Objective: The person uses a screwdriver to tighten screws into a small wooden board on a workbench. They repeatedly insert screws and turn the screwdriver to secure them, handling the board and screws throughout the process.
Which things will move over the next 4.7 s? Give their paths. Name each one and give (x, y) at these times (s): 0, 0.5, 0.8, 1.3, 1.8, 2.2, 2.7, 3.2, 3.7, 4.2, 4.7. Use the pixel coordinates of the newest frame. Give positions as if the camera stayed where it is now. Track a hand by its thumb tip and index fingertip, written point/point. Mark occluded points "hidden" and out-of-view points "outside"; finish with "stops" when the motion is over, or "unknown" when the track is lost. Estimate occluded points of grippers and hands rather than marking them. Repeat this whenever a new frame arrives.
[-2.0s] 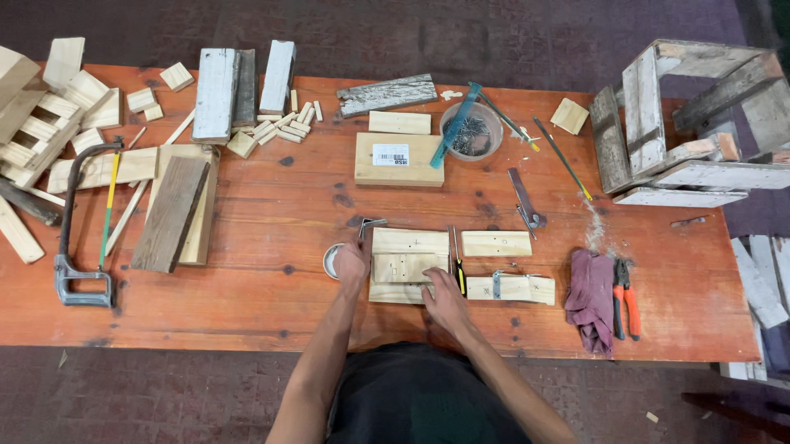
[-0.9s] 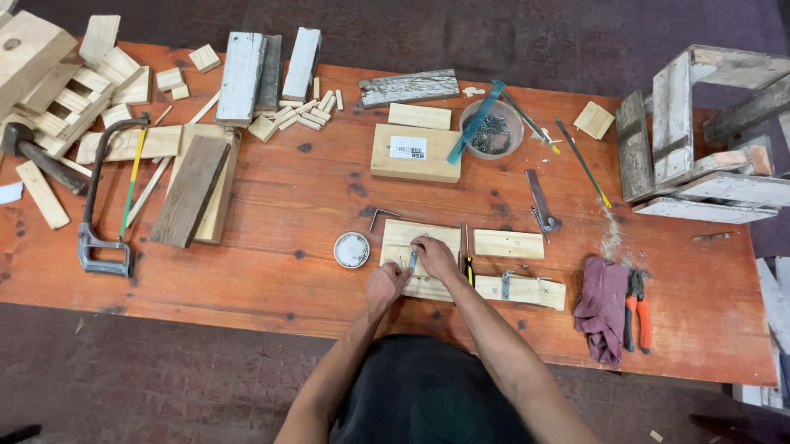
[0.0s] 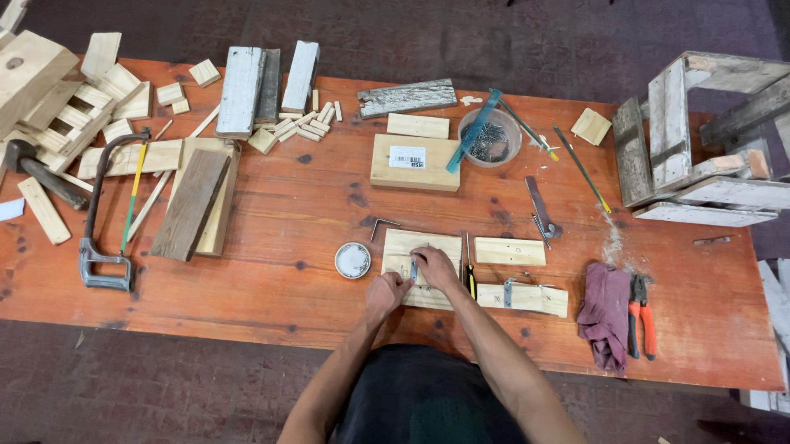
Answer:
yellow and black screwdriver: (470, 269) (470, 269) (470, 269) (470, 269) (470, 269) (471, 265) (475, 264) (444, 268) (435, 269) (422, 266) (419, 263)
small metal screw: hidden hidden hidden hidden (386, 270) (412, 282) (411, 272) (415, 272) (419, 273) hidden hidden
left hand: (414, 281)/(402, 288) (395, 282)/(397, 286) (356, 271)/(356, 265) (360, 269)/(358, 264) (387, 271)/(386, 269) (417, 282)/(417, 276) (412, 272)/(414, 266) (416, 274)/(419, 268) stops
right hand: (412, 255)/(410, 251) (410, 262)/(415, 249) (381, 279)/(382, 278) (378, 286)/(378, 282) (437, 291)/(437, 290) (465, 274)/(474, 273) (469, 272)/(479, 278) (455, 273)/(453, 262) (444, 271)/(438, 264) (430, 266)/(428, 269) (425, 266)/(423, 260)

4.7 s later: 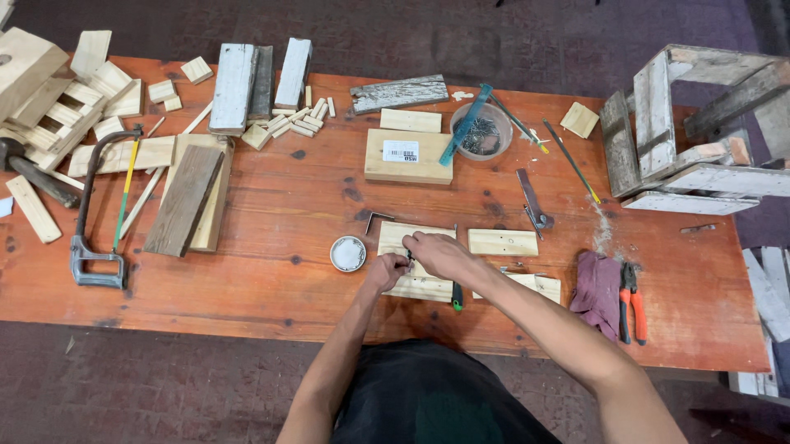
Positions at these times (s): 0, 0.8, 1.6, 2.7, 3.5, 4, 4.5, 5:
left hand: (410, 269)/(412, 265) (417, 263)/(414, 256) (418, 264)/(417, 258) (423, 252)/(420, 241) (416, 256)/(429, 248) (419, 251)/(420, 254) (420, 254)/(420, 246) (416, 251)/(417, 247)

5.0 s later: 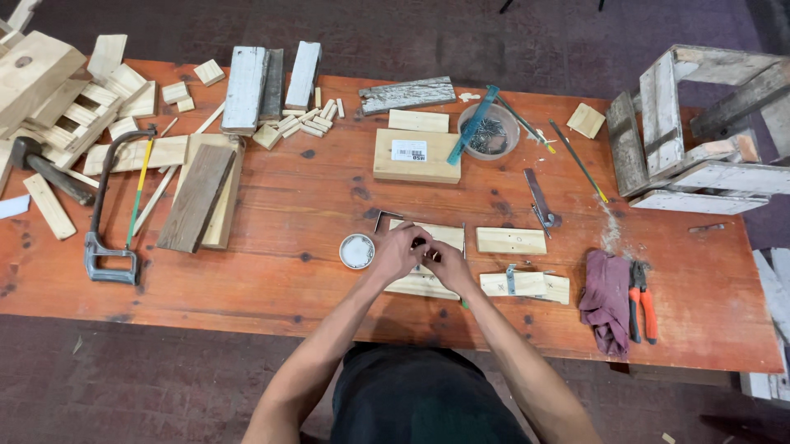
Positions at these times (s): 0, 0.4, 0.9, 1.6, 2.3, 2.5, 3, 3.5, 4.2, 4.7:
yellow and black screwdriver: (422, 245) (422, 248) (421, 248) (418, 254) (416, 260) (413, 261) (423, 268) (424, 261) stops
left hand: (428, 248)/(429, 243) (431, 255)/(435, 243) (433, 249)/(424, 242) (433, 258)/(433, 247) (425, 263)/(425, 260) (424, 264)/(427, 262) (437, 275)/(436, 271) (416, 268)/(420, 261) (423, 265)/(422, 263) (425, 262)/(416, 250)
right hand: (420, 260)/(422, 253) (420, 257)/(422, 249) (419, 259)/(429, 261) (416, 269)/(419, 265) (413, 272)/(418, 267) (411, 275)/(414, 264) (425, 274)/(426, 266) (419, 271)/(424, 270) (417, 266)/(423, 263) (413, 265)/(419, 264)

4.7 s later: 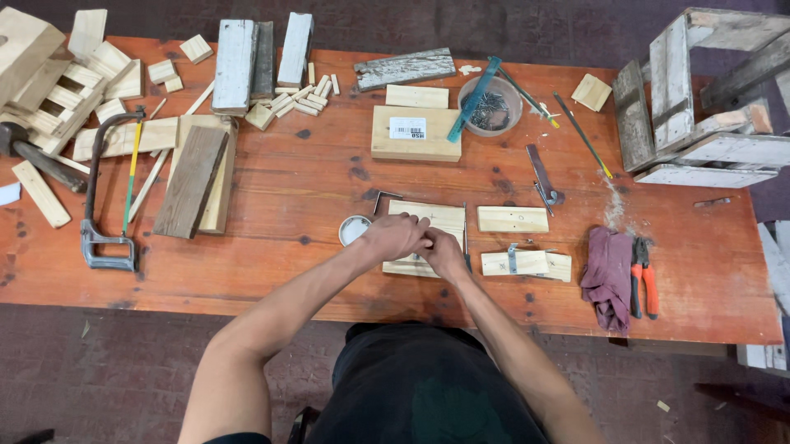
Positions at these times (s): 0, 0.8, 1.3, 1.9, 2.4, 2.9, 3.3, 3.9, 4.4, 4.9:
yellow and black screwdriver: (423, 242) (437, 246) (430, 237) (424, 243) (427, 246) (432, 228) (437, 235) (442, 236) (475, 229) (454, 239)
small metal plate: hidden hidden hidden (419, 245) (419, 245) (418, 228) (418, 234) (418, 234) (419, 237) (418, 241)
small pale wooden block: hidden hidden hidden (428, 248) (428, 248) (427, 220) (429, 221) (429, 220) (434, 232) (434, 245)
left hand: (426, 243)/(416, 231) (428, 244)/(433, 239) (434, 246)/(436, 225) (406, 267)/(407, 231) (406, 269)/(408, 234) (422, 253)/(403, 227) (427, 253)/(404, 233) (427, 252)/(405, 233) (416, 259)/(409, 224) (408, 262)/(413, 229)
right hand: (414, 246)/(420, 245) (424, 251)/(427, 249) (422, 245)/(428, 246) (439, 250)/(435, 246) (425, 241)/(440, 248) (443, 230)/(438, 223) (447, 241)/(448, 234) (443, 234)/(458, 241) (484, 236)/(487, 233) (460, 258)/(467, 247)

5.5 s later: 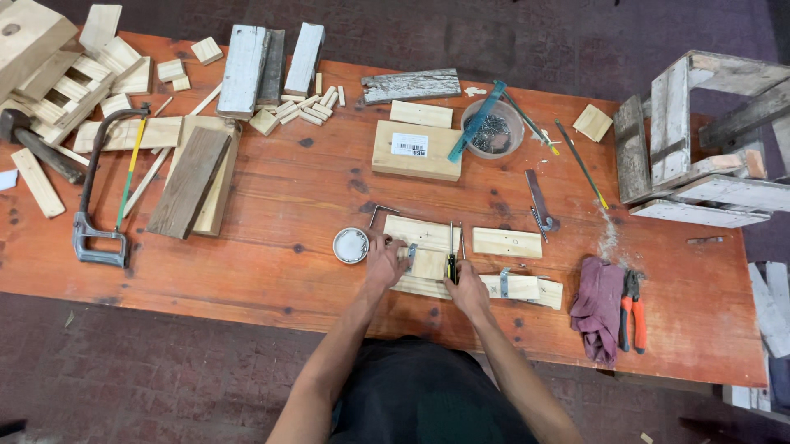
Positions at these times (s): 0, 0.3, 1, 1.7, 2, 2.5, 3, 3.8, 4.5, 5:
left hand: (408, 263)/(404, 246) (410, 262)/(405, 247) (361, 252)/(365, 244) (365, 255)/(365, 249) (365, 252)/(362, 249) (367, 254)/(361, 246) (378, 250)/(369, 249) (404, 254)/(408, 249) (409, 259)/(411, 253) (407, 259)/(412, 255)
right hand: (444, 279)/(456, 267) (444, 281)/(456, 267) (396, 284)/(398, 269) (412, 286)/(411, 279) (415, 287)/(413, 284) (421, 281)/(423, 265) (421, 280)/(411, 258) (420, 279)/(413, 256) (420, 280)/(414, 254) (443, 271)/(455, 266)

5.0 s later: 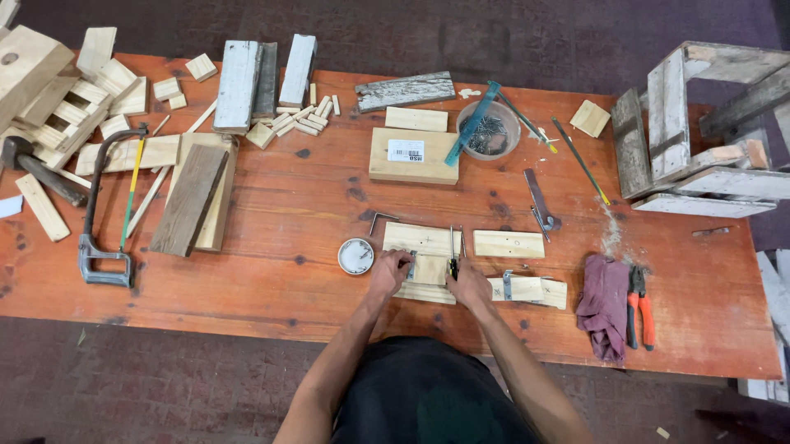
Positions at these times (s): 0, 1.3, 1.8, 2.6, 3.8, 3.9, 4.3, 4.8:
yellow and black screwdriver: (453, 261) (425, 253) (421, 254) (416, 254) (405, 252) stops
left hand: (408, 264)/(413, 260) (412, 263)/(411, 259) (411, 263)/(410, 259) (411, 264)/(410, 260) (423, 261)/(418, 242) (420, 262)/(415, 242) (417, 260)/(417, 255) (420, 260)/(413, 250)
right hand: (444, 275)/(457, 269) (432, 259)/(428, 250) (428, 261)/(427, 254) (425, 258)/(421, 252) (419, 252)/(421, 249) (420, 249)/(419, 250) (421, 257)/(416, 248) (419, 249)/(428, 257)

